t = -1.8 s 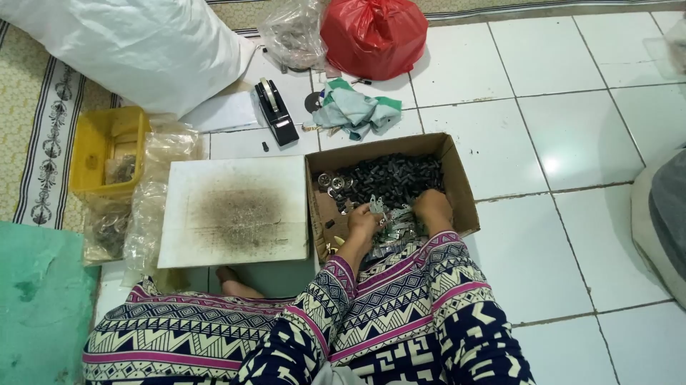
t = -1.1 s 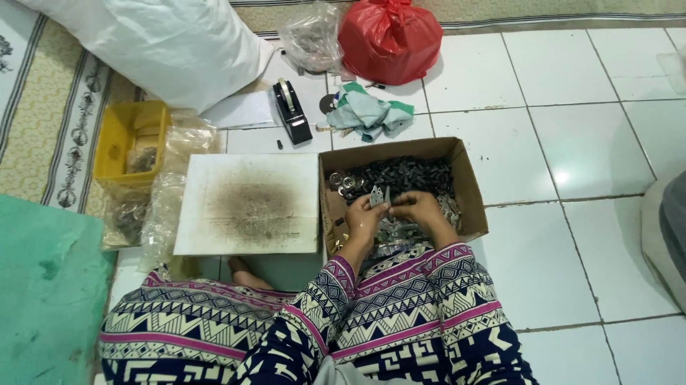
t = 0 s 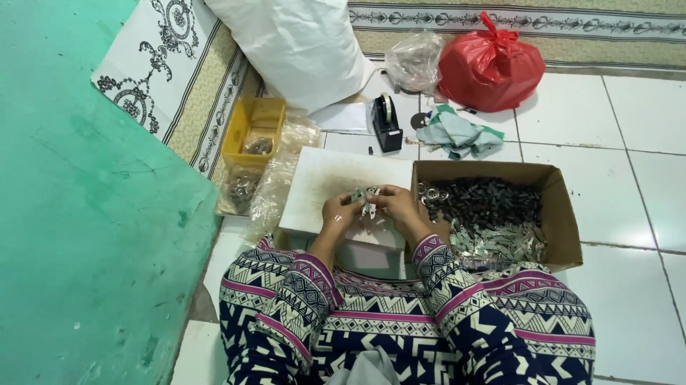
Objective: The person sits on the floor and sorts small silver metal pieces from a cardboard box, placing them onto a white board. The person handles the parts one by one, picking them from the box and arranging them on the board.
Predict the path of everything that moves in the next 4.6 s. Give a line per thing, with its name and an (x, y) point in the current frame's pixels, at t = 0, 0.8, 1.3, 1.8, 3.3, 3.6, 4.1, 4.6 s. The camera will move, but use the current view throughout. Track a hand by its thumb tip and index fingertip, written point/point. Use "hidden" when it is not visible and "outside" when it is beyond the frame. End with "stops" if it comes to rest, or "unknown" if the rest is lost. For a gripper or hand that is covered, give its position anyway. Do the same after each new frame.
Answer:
bunch of silver metal pieces: hidden hidden hidden hidden (475, 221) (490, 224) (482, 225) (456, 209)
left hand: (363, 201)/(355, 195) (384, 200)/(381, 190) (488, 239)/(491, 236) (491, 229)/(493, 229) (477, 230)/(469, 220) (490, 233)/(481, 222) (482, 233)/(474, 224) (461, 218)/(451, 207)
right hand: (364, 198)/(370, 196) (494, 211)/(500, 200) (510, 238)/(502, 228) (510, 237)/(505, 226) (525, 218)/(532, 210) (504, 224)/(511, 213) (521, 227)/(529, 218) (459, 210)/(462, 206)

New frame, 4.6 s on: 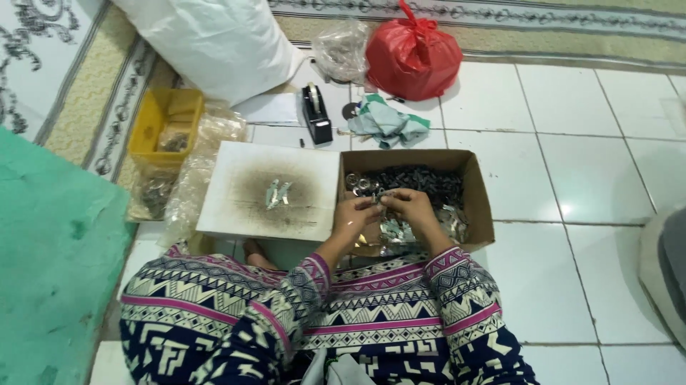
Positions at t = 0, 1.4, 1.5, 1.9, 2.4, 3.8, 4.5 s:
bunch of silver metal pieces: hidden hidden hidden hidden hidden (428, 202) (331, 195)
left hand: (383, 208)/(375, 197) (405, 222)/(409, 217) (418, 225)/(422, 219) (420, 219)/(422, 218) (421, 220)/(421, 220) (422, 210)/(417, 208) (330, 205)/(324, 197)
right hand: (380, 200)/(384, 196) (450, 215)/(448, 209) (443, 220)/(445, 213) (443, 215)/(444, 213) (462, 217)/(461, 221) (433, 209)/(438, 207) (335, 203)/(341, 195)

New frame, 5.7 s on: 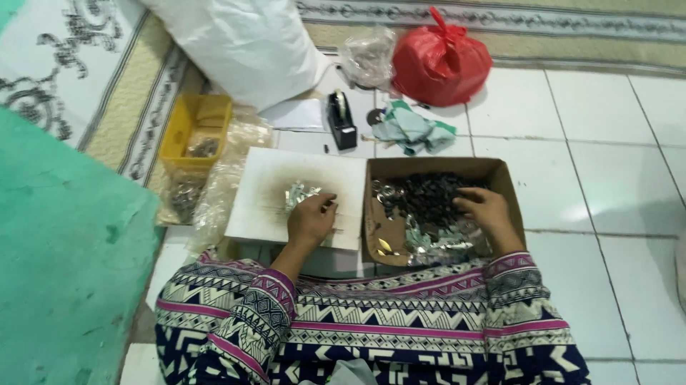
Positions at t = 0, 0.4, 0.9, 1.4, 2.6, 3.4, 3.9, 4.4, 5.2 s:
bunch of silver metal pieces: hidden hidden hidden hidden (453, 220) (429, 212) (349, 218) (298, 197) hidden
left hand: (334, 206)/(334, 197) (437, 232)/(440, 226) (459, 232)/(463, 228) (468, 250)/(460, 246) (451, 223)/(442, 216) (427, 208)/(420, 201) (347, 222)/(339, 202) (294, 201)/(288, 190) (412, 228)/(419, 218)
right hand: (454, 201)/(459, 191) (482, 232)/(479, 223) (481, 231)/(481, 236) (473, 249)/(476, 244) (463, 224)/(463, 218) (437, 210)/(436, 212) (357, 231)/(360, 223) (308, 215)/(307, 199) (488, 227)/(485, 218)

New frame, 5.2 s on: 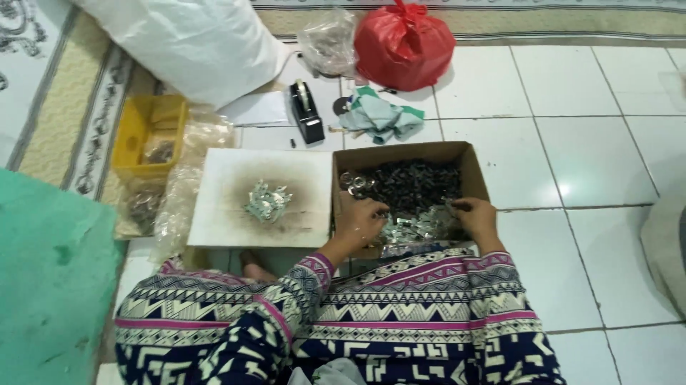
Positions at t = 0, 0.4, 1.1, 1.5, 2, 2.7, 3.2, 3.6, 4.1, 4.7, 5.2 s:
bunch of silver metal pieces: hidden hidden hidden hidden (429, 210) (424, 208) (413, 207) (411, 206) (400, 207) (345, 202) (272, 191)
left hand: (381, 219)/(388, 208) (425, 226)/(427, 218) (428, 225)/(432, 219) (430, 217)/(428, 202) (429, 209)/(427, 211) (425, 211)/(419, 206) (417, 205)/(410, 199) (418, 211)/(408, 201) (407, 217)/(399, 199) (349, 214)/(339, 196) (275, 195)/(261, 187)
right hand: (458, 211)/(455, 202) (441, 213)/(438, 205) (447, 211)/(447, 211) (446, 202)/(441, 203) (436, 206)/(434, 203) (430, 206)/(432, 195) (436, 200)/(438, 189) (431, 203)/(434, 187) (423, 204)/(431, 184) (349, 209)/(360, 184) (270, 198)/(280, 176)

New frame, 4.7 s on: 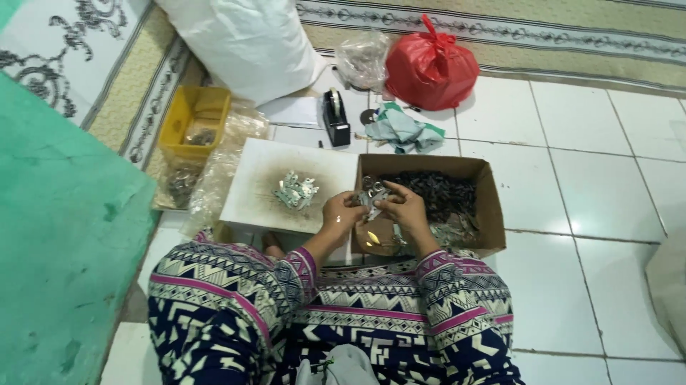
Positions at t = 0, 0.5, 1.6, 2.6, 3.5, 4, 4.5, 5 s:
bunch of silver metal pieces: (370, 199) (303, 182) hidden hidden hidden hidden hidden hidden
left hand: (372, 210)/(364, 194) (305, 186)/(292, 178) (433, 231)/(434, 223) (444, 231)/(443, 232) (444, 220)/(438, 212) (441, 220)/(438, 208) (437, 214)/(434, 200) (439, 214)/(433, 197)
right hand: (373, 204)/(385, 183) (302, 186)/(312, 169) (468, 229)/(467, 218) (454, 231)/(451, 223) (450, 221)/(452, 216) (453, 218)/(454, 214) (451, 214)/(452, 208) (449, 214)/(452, 207)

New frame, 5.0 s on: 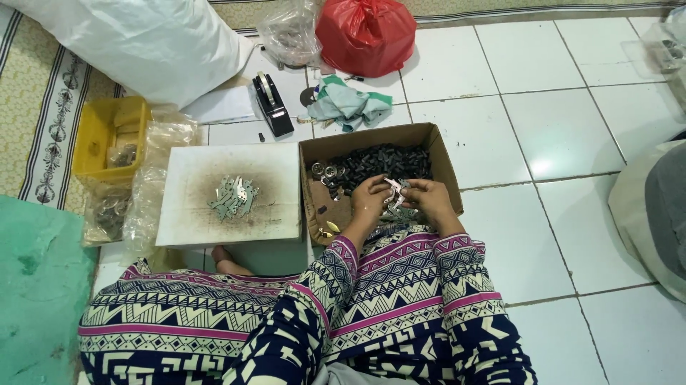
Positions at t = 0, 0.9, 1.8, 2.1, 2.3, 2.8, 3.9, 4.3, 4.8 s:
bunch of silver metal pieces: (394, 192) (258, 196) hidden hidden hidden hidden hidden hidden hidden
left hand: (393, 192)/(384, 175) (254, 198)/(243, 178) (264, 188)/(261, 171) (364, 203)/(370, 191) (383, 211)/(393, 203) (391, 214)/(394, 208) (399, 197)/(395, 190) (392, 196)/(389, 190) (396, 201)/(390, 191)
right hand: (401, 191)/(405, 183) (274, 200)/(276, 186) (358, 188)/(349, 176) (424, 202)/(419, 193) (416, 205)/(412, 197) (407, 218)/(407, 208) (403, 201)/(402, 194) (404, 199)/(403, 191) (404, 197)/(405, 189)

